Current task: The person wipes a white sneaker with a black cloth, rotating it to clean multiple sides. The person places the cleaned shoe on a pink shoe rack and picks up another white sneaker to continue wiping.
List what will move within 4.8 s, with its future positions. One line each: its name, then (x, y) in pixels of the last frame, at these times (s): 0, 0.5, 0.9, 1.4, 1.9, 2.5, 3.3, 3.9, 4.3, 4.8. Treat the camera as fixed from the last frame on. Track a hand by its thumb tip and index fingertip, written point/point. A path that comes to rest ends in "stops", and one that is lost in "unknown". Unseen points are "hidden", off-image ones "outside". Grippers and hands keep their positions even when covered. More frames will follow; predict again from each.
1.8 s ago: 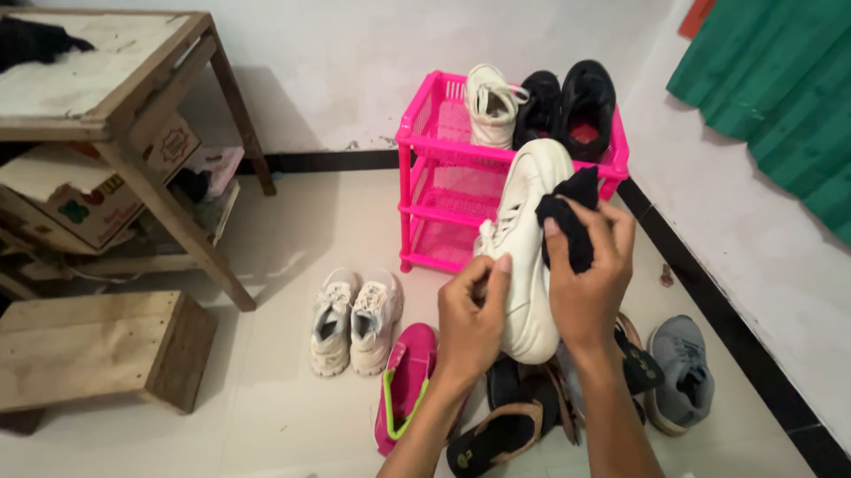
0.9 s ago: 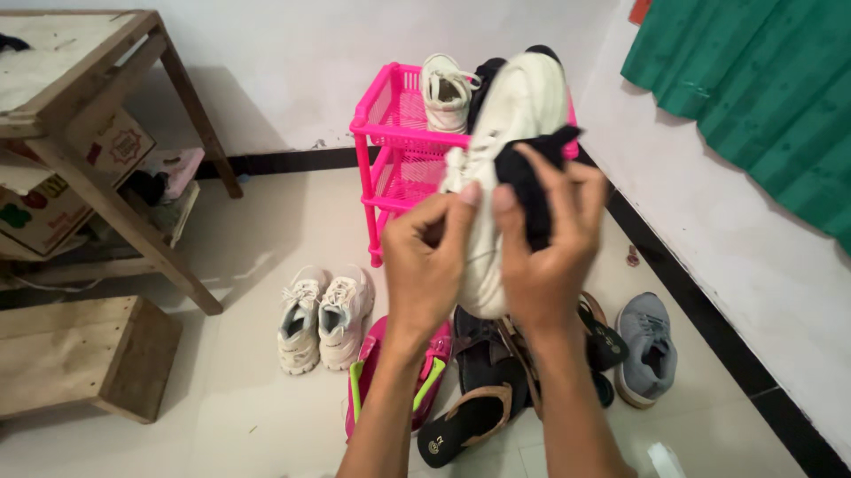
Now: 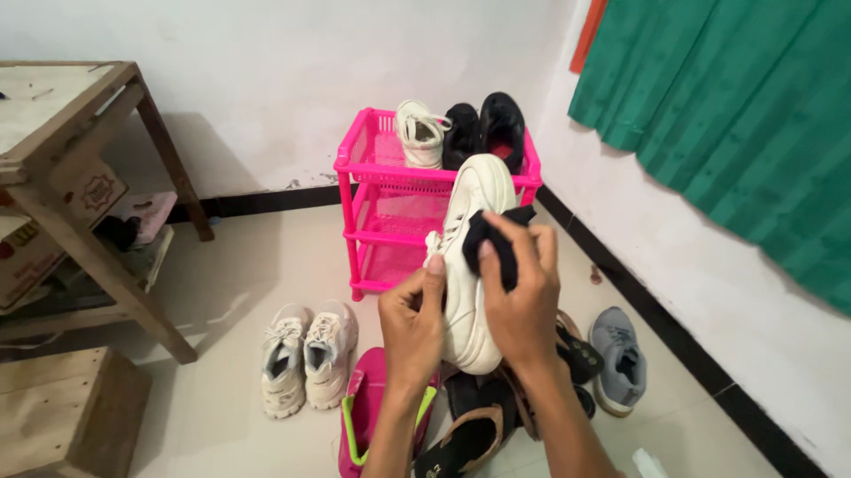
white sneaker with gold stripe: (471, 262) (418, 248) (434, 225) (484, 238) (449, 234) (464, 204) (519, 251) (508, 252) (496, 238) (493, 245)
black cloth: (493, 242) (435, 247) (447, 233) (503, 235) (450, 260) (452, 244) (532, 202) (508, 213) (488, 246) (502, 215)
left hand: (436, 260)/(445, 304) (374, 261)/(394, 315) (391, 245)/(404, 298) (445, 250)/(460, 294) (403, 250)/(424, 296) (397, 237)/(439, 258) (466, 258)/(486, 298) (444, 262)/(482, 279) (432, 250)/(457, 289) (428, 256)/(464, 276)
right hand: (485, 245)/(490, 215) (431, 261)/(429, 228) (436, 240)/(440, 211) (496, 231)/(503, 207) (441, 271)/(445, 243) (459, 268)/(441, 232) (532, 205)/(531, 176) (499, 240)/(497, 204) (486, 273)/(479, 236) (498, 240)/(490, 206)

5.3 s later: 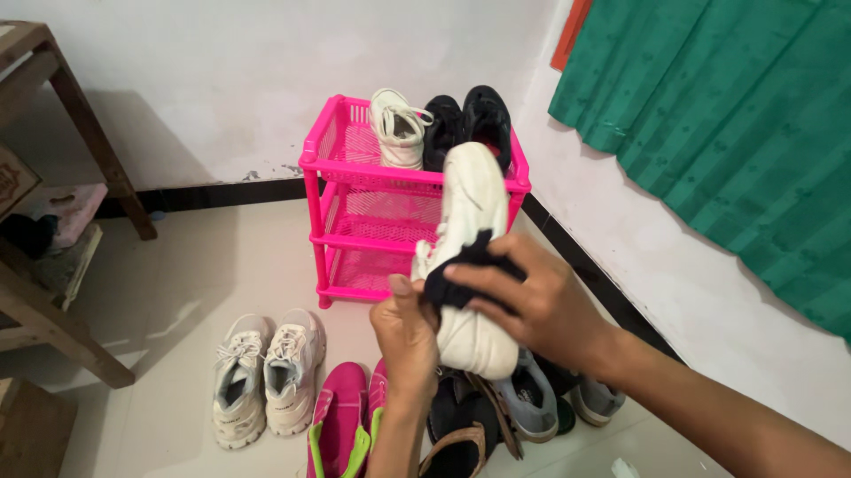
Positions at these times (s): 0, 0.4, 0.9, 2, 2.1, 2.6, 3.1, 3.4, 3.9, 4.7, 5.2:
white sneaker with gold stripe: (469, 260) (491, 273) (493, 271) (532, 271) (531, 274) (498, 280) (480, 276) (495, 290) (488, 286) (469, 279) (469, 275)
black cloth: (465, 276) (509, 241) (522, 228) (615, 200) (615, 201) (559, 213) (485, 224) (529, 175) (494, 229) (460, 261) (463, 247)
left hand: (394, 275)/(435, 310) (422, 282)/(461, 303) (477, 293)/(473, 316) (422, 257)/(454, 281) (432, 283)/(486, 293) (448, 293)/(490, 285) (451, 298)/(474, 282) (468, 318)/(474, 288) (473, 325)/(469, 296) (464, 314)/(462, 288) (463, 311)/(459, 283)
right hand: (470, 308)/(454, 271) (498, 267)/(494, 227) (515, 257)/(507, 218) (581, 195)/(580, 160) (588, 191)/(579, 160) (575, 170)/(555, 155) (481, 263)/(470, 230) (524, 193)/(518, 167) (488, 270)/(484, 222) (474, 291)/(464, 261) (481, 282)/(467, 249)

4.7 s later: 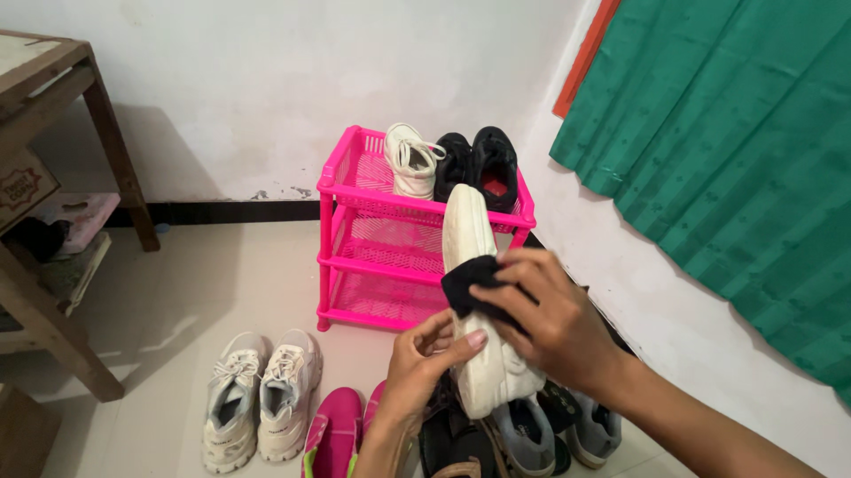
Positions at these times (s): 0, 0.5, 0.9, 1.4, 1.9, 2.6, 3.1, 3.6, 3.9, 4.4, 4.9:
white sneaker with gold stripe: (481, 305) (482, 302) (483, 299) (454, 285) (477, 288) (445, 262) (430, 250) (432, 261) (441, 258) (478, 284) (472, 287)
black cloth: (476, 287) (480, 274) (492, 254) (469, 287) (488, 262) (480, 282) (519, 273) (572, 282) (583, 283) (552, 312) (564, 313)
left hand: (476, 339)/(473, 314) (476, 336)/(471, 309) (481, 344)/(471, 311) (457, 322)/(448, 295) (479, 332)/(471, 299) (434, 302)/(452, 287) (437, 274)/(425, 257) (463, 286)/(440, 262) (466, 288)/(450, 267) (474, 316)/(488, 291) (434, 316)/(478, 290)
right hand: (488, 316)/(481, 287) (495, 308)/(484, 275) (497, 282)/(492, 251) (481, 319)/(468, 286) (493, 293)/(481, 258) (494, 321)/(475, 285) (524, 306)/(513, 270) (554, 278)/(570, 263) (570, 279)/(583, 267) (531, 322)/(552, 297) (544, 317)/(570, 297)

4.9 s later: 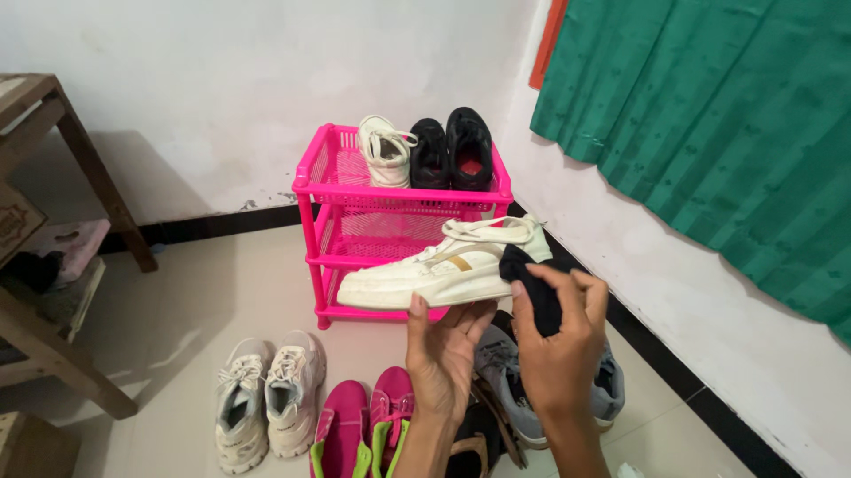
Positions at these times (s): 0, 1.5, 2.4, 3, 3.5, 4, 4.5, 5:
white sneaker with gold stripe: (445, 268) (438, 274) (420, 269) (424, 275) (439, 279) (437, 279) (448, 285) (448, 289)
black cloth: (532, 281) (492, 282) (501, 280) (501, 279) (562, 279) (466, 297) (512, 285) (534, 283)
left hand: (410, 300)/(453, 271) (404, 308)/(435, 276) (385, 308)/(415, 274) (386, 311)/(413, 272) (385, 310)/(422, 272) (411, 315)/(437, 285) (431, 324)/(441, 285) (434, 336)/(429, 286)
right hand: (514, 288)/(536, 266) (499, 298)/(497, 267) (507, 295)/(507, 265) (506, 294)/(503, 267) (554, 281)/(559, 262) (474, 310)/(470, 279) (509, 292)/(515, 268) (530, 287)/(534, 261)

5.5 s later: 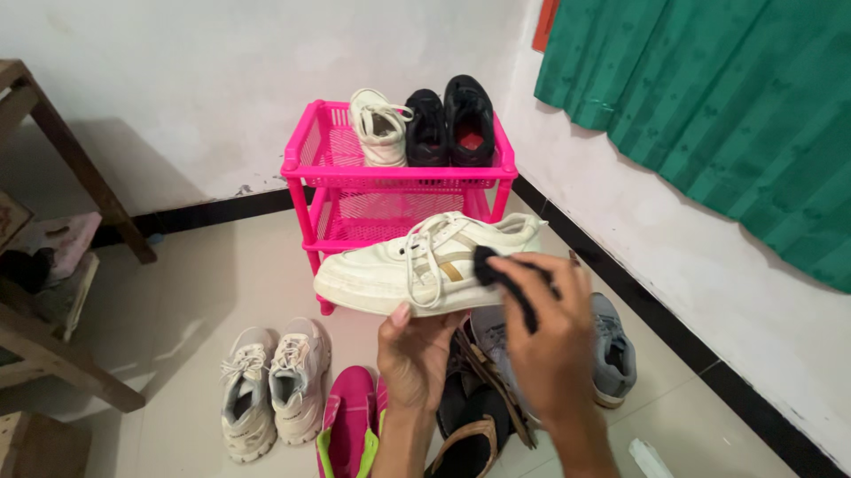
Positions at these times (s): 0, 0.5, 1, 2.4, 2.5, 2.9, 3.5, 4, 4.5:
black cloth: (496, 275) (474, 288) (529, 269) (550, 271) (560, 272) (491, 283) (556, 268) (551, 268) (452, 296)
left hand: (400, 309)/(424, 268) (390, 295)/(418, 282) (376, 299)/(428, 283) (410, 302)/(440, 275) (411, 305)/(438, 279) (413, 306)/(434, 294) (400, 306)/(428, 275) (419, 308)/(437, 271) (409, 302)/(394, 268)
right hand: (503, 292)/(498, 258) (482, 308)/(474, 275) (530, 280)/(531, 253) (550, 276)/(553, 253) (558, 273)/(562, 252) (493, 298)/(490, 269) (551, 269)/(557, 249) (547, 273)/(550, 252) (456, 307)/(450, 280)

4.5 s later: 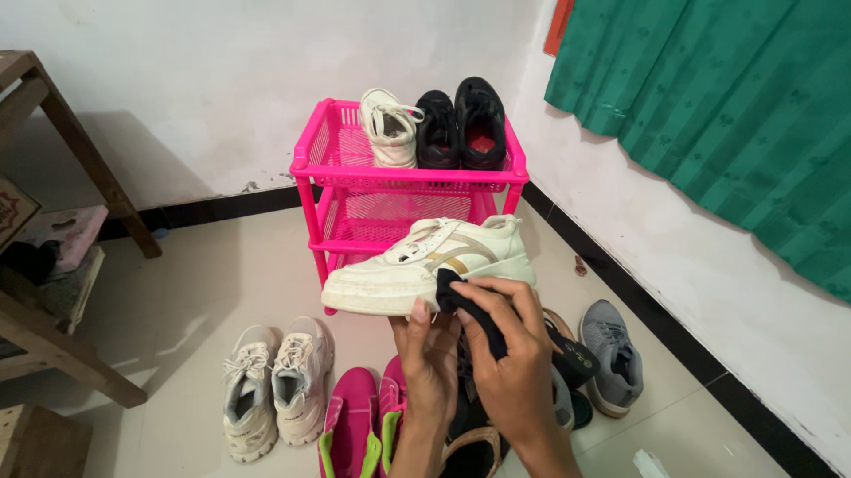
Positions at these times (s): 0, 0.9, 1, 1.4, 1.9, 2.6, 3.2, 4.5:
black cloth: (463, 301) (480, 293) (455, 305) (472, 300) (461, 301) (513, 286) (536, 280) (471, 302)
left hand: (419, 306)/(404, 272) (393, 313)/(426, 272) (392, 309)/(432, 279) (401, 315)/(412, 275) (442, 326)/(416, 281) (414, 323)/(405, 276) (414, 329)/(413, 278) (395, 320)/(415, 277)
right hand: (466, 313)/(461, 285) (483, 305)/(480, 280) (461, 320)/(454, 294) (478, 307)/(475, 280) (467, 315)/(457, 284) (514, 290)/(512, 265) (539, 282)/(536, 256) (478, 312)/(474, 280)

